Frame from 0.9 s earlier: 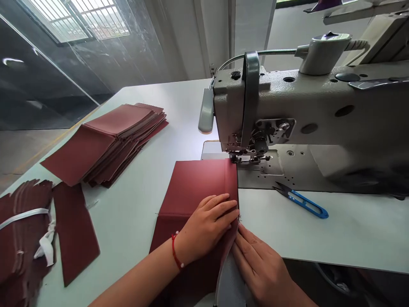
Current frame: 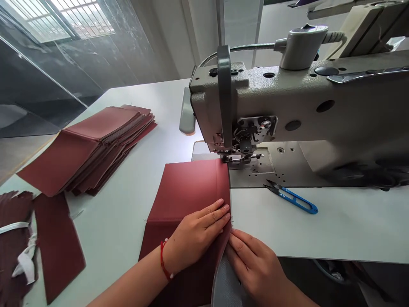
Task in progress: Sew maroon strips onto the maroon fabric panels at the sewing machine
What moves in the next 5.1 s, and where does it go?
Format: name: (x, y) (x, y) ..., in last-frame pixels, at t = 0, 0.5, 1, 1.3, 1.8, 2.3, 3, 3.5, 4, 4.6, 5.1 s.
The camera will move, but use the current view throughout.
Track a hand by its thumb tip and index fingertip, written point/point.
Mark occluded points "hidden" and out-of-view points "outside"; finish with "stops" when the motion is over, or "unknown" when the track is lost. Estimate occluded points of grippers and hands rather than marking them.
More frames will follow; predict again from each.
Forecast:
maroon fabric panel: (187, 223) (186, 223) (187, 224) (187, 225) (186, 224) (187, 225) (186, 224) (186, 216) (187, 199) (191, 183) (193, 172)
maroon fabric strip: (224, 227) (226, 227) (227, 231) (227, 230) (227, 230) (226, 230) (224, 222) (223, 213) (222, 199) (222, 183) (223, 172)
left hand: (219, 226)/(231, 217) (224, 233)/(232, 216) (224, 230)/(233, 216) (225, 231)/(231, 216) (225, 230)/(234, 214) (224, 230)/(235, 216) (223, 230)/(225, 212) (218, 215)/(222, 208) (218, 196)/(221, 190) (221, 174)/(219, 165) (220, 162)/(219, 158)
right hand: (236, 253)/(222, 242) (237, 275)/(234, 277) (233, 281)/(233, 292) (233, 284)/(231, 294) (234, 287)/(231, 292) (240, 285)/(240, 294) (243, 244)/(223, 230) (242, 233)/(221, 222) (238, 209)/(221, 201) (232, 188)/(221, 179) (237, 179)/(225, 168)

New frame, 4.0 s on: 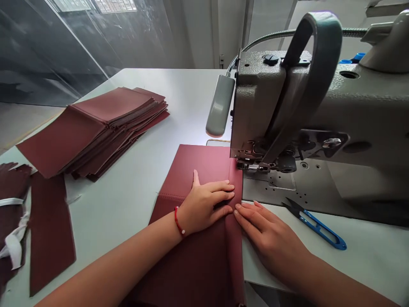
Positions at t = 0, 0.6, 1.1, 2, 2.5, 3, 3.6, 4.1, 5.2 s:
maroon fabric panel: (195, 205) (201, 187) (204, 174) (202, 179) (203, 178) (203, 180) (205, 180) (202, 177) (203, 151)
maroon fabric strip: (235, 211) (235, 191) (236, 180) (238, 187) (239, 186) (240, 187) (241, 186) (239, 185) (236, 158)
left hand: (231, 207)/(234, 200) (235, 182)/(234, 170) (236, 167)/(234, 163) (227, 237)/(241, 218) (232, 237)/(241, 230) (237, 244)/(243, 247) (229, 266)/(241, 261) (237, 209)/(243, 184) (239, 179)/(237, 158)
right hand: (252, 227)/(233, 213) (246, 200)/(234, 187) (252, 190)/(239, 175) (266, 246)/(241, 233) (259, 255)/(240, 247) (257, 259)/(240, 253) (253, 263)/(235, 248) (251, 264)/(236, 248) (247, 211)/(234, 202)

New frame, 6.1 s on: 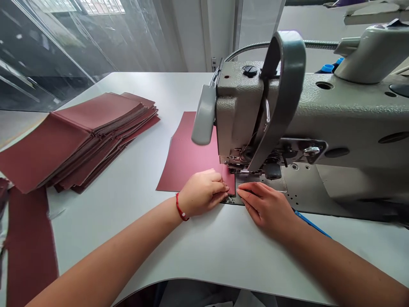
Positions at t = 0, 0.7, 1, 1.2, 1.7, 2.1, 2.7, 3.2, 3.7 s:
maroon fabric panel: (195, 151) (193, 152) (193, 150) (193, 150) (194, 146) (195, 141) (194, 140) (193, 138) (177, 145)
maroon fabric strip: (228, 157) (227, 157) (227, 153) (227, 153) (227, 148) (223, 143) (222, 141) (224, 140) (205, 141)
blue thread snips: (308, 221) (308, 221) (308, 221) (308, 221) (308, 221) (308, 221) (308, 221) (308, 221) (296, 213)
left hand: (226, 190)/(226, 193) (225, 189)/(223, 198) (225, 190)/(225, 195) (226, 189)/(226, 193) (227, 179)/(228, 183) (229, 172)/(228, 176) (230, 169)/(227, 172) (229, 170)/(228, 168) (212, 180)/(212, 159)
right hand: (248, 198)/(237, 195) (241, 204)/(232, 196) (240, 207)/(230, 195) (239, 206)/(230, 194) (239, 196)/(232, 187) (239, 193)/(231, 183) (238, 193)/(232, 185) (245, 208)/(235, 204) (302, 220)/(297, 204)

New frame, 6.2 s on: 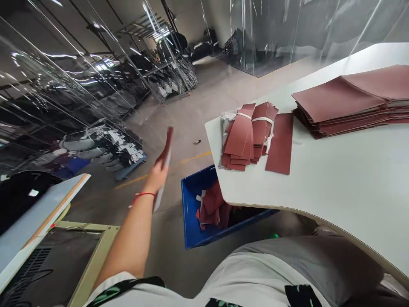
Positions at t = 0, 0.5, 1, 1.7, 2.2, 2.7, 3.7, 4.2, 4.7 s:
maroon fabric panel: (358, 89) (358, 89) (359, 126) (372, 182) (377, 186) stops
maroon fabric strip: (281, 143) (281, 143) (281, 143) (278, 139) outside outside outside outside outside
left hand: (169, 167)/(169, 163) (294, 119)/(291, 109) (376, 177)/(368, 182) (304, 139)/(289, 131) outside unknown

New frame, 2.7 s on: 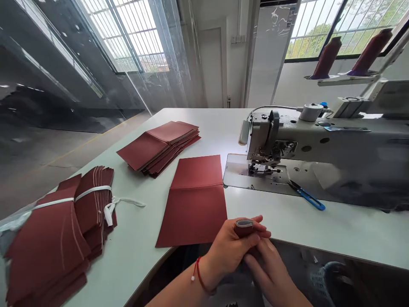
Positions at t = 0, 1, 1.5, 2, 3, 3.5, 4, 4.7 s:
maroon fabric panel: (195, 194) (195, 194) (195, 194) (195, 194) (194, 196) (217, 202) (220, 200) (221, 201)
maroon fabric strip: (244, 228) (251, 256) (252, 262) (236, 254) (201, 199) (237, 209) (240, 207) (240, 211)
left hand: (265, 236)/(269, 237) (264, 258)/(276, 262) (265, 262)/(280, 268) (243, 252)/(248, 252) (216, 160)/(217, 162) (248, 180)/(249, 177) (250, 176)/(253, 172) (250, 177)/(252, 176)
right hand: (246, 255)/(240, 234) (253, 263)/(247, 258) (255, 266)/(249, 260) (235, 267)/(244, 281) (218, 180)/(217, 184) (249, 202)/(247, 206) (253, 203)/(251, 206) (254, 202)/(249, 203)

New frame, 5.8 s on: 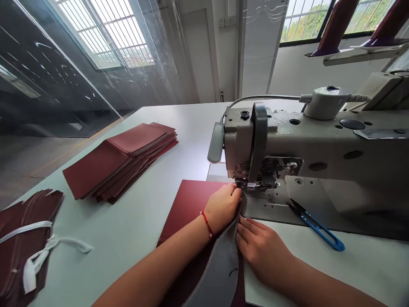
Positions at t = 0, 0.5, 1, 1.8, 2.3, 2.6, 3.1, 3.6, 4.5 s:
maroon fabric panel: (195, 243) (198, 237) (197, 252) (198, 250) (199, 257) (200, 255) (200, 251) (201, 249) (198, 252)
maroon fabric strip: (224, 254) (225, 249) (234, 265) (234, 271) (236, 276) (235, 275) (236, 270) (237, 268) (238, 263)
left hand: (237, 198)/(238, 198) (238, 194)/(238, 196) (226, 249)/(242, 243) (226, 257)/(245, 254) (229, 262)/(244, 250) (226, 260)/(245, 250) (231, 262)/(242, 250) (233, 264)/(242, 246) (237, 269)/(240, 249)
right hand: (242, 242)/(235, 240) (241, 239)/(236, 238) outside/(233, 277) (257, 293)/(236, 281) (254, 299)/(234, 279) (255, 296)/(235, 278) (255, 295)/(236, 278) (257, 295)/(237, 279) (254, 285)/(235, 260)

